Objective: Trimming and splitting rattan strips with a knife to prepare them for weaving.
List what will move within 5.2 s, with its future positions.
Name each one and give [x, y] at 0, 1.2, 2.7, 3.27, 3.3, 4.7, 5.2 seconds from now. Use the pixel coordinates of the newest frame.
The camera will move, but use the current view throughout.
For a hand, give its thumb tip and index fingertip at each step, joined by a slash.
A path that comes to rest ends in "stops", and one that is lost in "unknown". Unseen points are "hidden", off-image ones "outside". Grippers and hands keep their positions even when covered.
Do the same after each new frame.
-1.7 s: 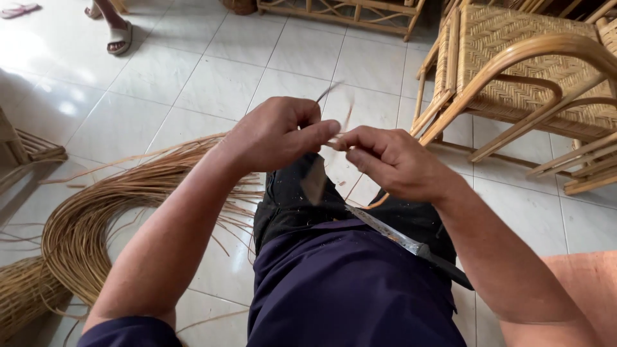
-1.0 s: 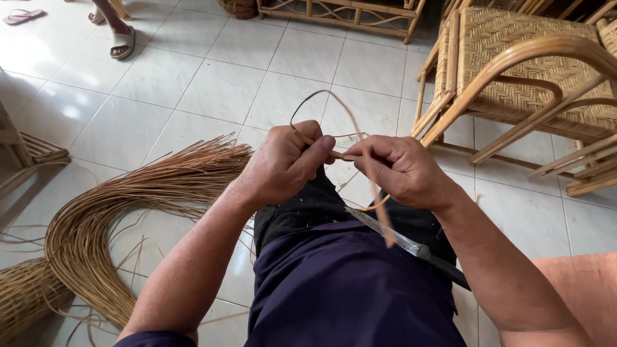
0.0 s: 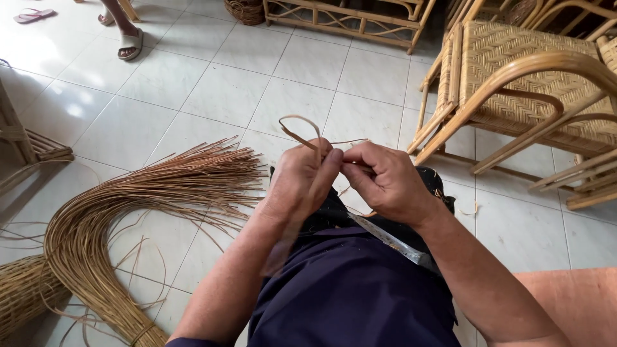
long thin rattan strip: [342, 162] [328, 171] [328, 166] [330, 177] [329, 177] [328, 178] [324, 184]
left hand: [344, 157]/[336, 169] [319, 146]/[322, 168] [314, 143]/[315, 153] [327, 171]/[319, 172] [329, 172]/[320, 172] [325, 162]/[325, 171] [313, 158]/[314, 168]
right hand: [344, 168]/[339, 166] [338, 168]/[327, 179] [339, 171]/[324, 166] [344, 176]/[330, 184] [343, 175]/[328, 186] [334, 173]/[322, 182] [339, 186]/[329, 197]

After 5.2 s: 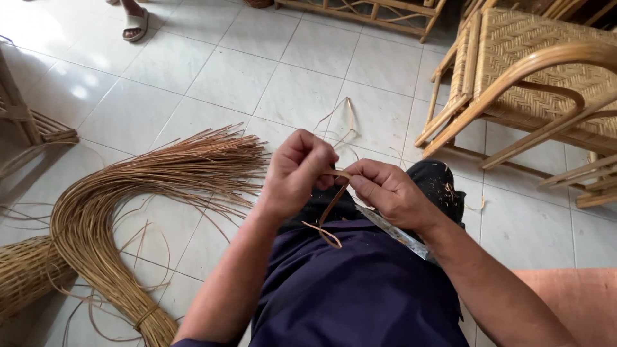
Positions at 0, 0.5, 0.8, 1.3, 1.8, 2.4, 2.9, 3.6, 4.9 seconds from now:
long thin rattan strip: [337, 173] [336, 173] [346, 183] [340, 178] [336, 168] [341, 169] [314, 181] [335, 161] [338, 165]
left hand: [328, 146]/[328, 156] [306, 130]/[314, 143] [336, 170]/[322, 179] [331, 160]/[326, 175] [315, 143]/[310, 157] [311, 153]/[303, 167] [291, 159]/[283, 173] [327, 138]/[323, 161] [349, 164]/[334, 174]
right hand: [353, 177]/[342, 187] [353, 188]/[341, 194] [358, 193]/[353, 200] [349, 183]/[346, 188] [370, 173]/[389, 130] [402, 142]/[385, 156] [461, 109]/[473, 96] [351, 174]/[337, 165] [349, 177]/[343, 175]

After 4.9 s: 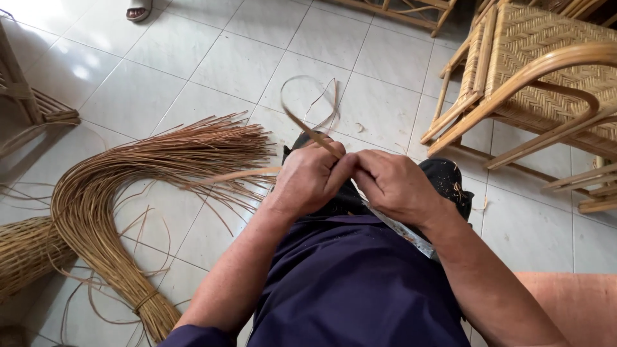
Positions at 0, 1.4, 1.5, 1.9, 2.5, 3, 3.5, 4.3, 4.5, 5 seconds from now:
long thin rattan strip: [342, 159] [340, 175] [338, 174] [347, 172] [338, 172] [353, 176] [341, 176] [338, 178] [345, 175] [333, 183]
left hand: [354, 158]/[338, 168] [307, 140]/[317, 166] [323, 145]/[324, 167] [339, 153]/[336, 170] [347, 172]/[333, 181] [347, 181]/[322, 176] [304, 144]/[310, 166] [305, 142]/[313, 162] [354, 178]/[327, 176] [304, 160]/[308, 183]
right hand: [354, 171]/[347, 169] [360, 179]/[353, 180] [349, 180]/[345, 177] [357, 174]/[345, 172] [351, 182]/[349, 178] [364, 182]/[360, 176] [358, 182]/[350, 183] [363, 185]/[355, 185] [352, 182]/[346, 181] [358, 187]/[354, 188]

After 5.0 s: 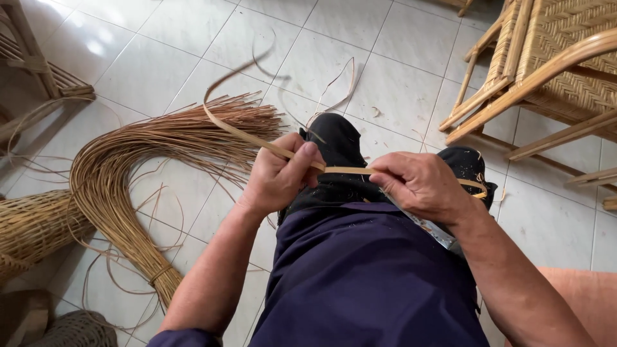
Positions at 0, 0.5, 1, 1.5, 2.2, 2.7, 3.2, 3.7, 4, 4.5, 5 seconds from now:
long thin rattan strip: [347, 171] [349, 167] [353, 160] [353, 157] [366, 159] [350, 165] [345, 163] [345, 157] [345, 169] [345, 172] [426, 115]
left hand: [318, 145]/[321, 169] [359, 171]/[333, 165] [368, 173]/[335, 154] [303, 113]/[322, 135] [354, 156]/[333, 161] [347, 153]/[336, 156] [321, 136]/[330, 144] [347, 152]/[353, 139] [335, 156]/[355, 150] [293, 136]/[315, 150] [161, 197]/[123, 169]
right hand: [373, 175]/[369, 176] [363, 168]/[359, 164] [369, 161]/[366, 162] [375, 163]/[368, 166] [386, 161]/[389, 165] [357, 168]/[348, 166] [356, 169]/[346, 164] [356, 162]/[335, 157] [356, 172]/[333, 166] [363, 178]/[340, 163] [453, 135]/[422, 120]

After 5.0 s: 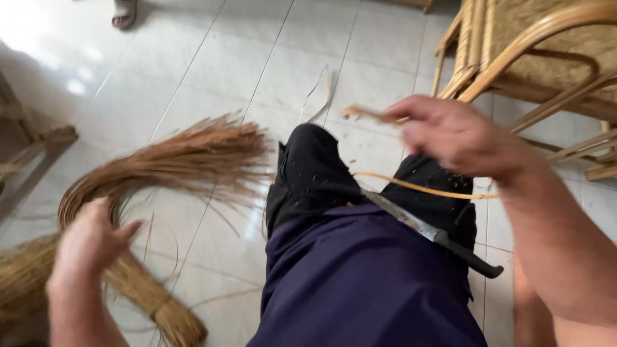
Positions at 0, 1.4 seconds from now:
long thin rattan strip: [386, 119] [346, 158]
left hand: [142, 228]/[101, 205] [303, 144]/[315, 156]
right hand: [412, 134]/[383, 124] [374, 166]/[367, 168]

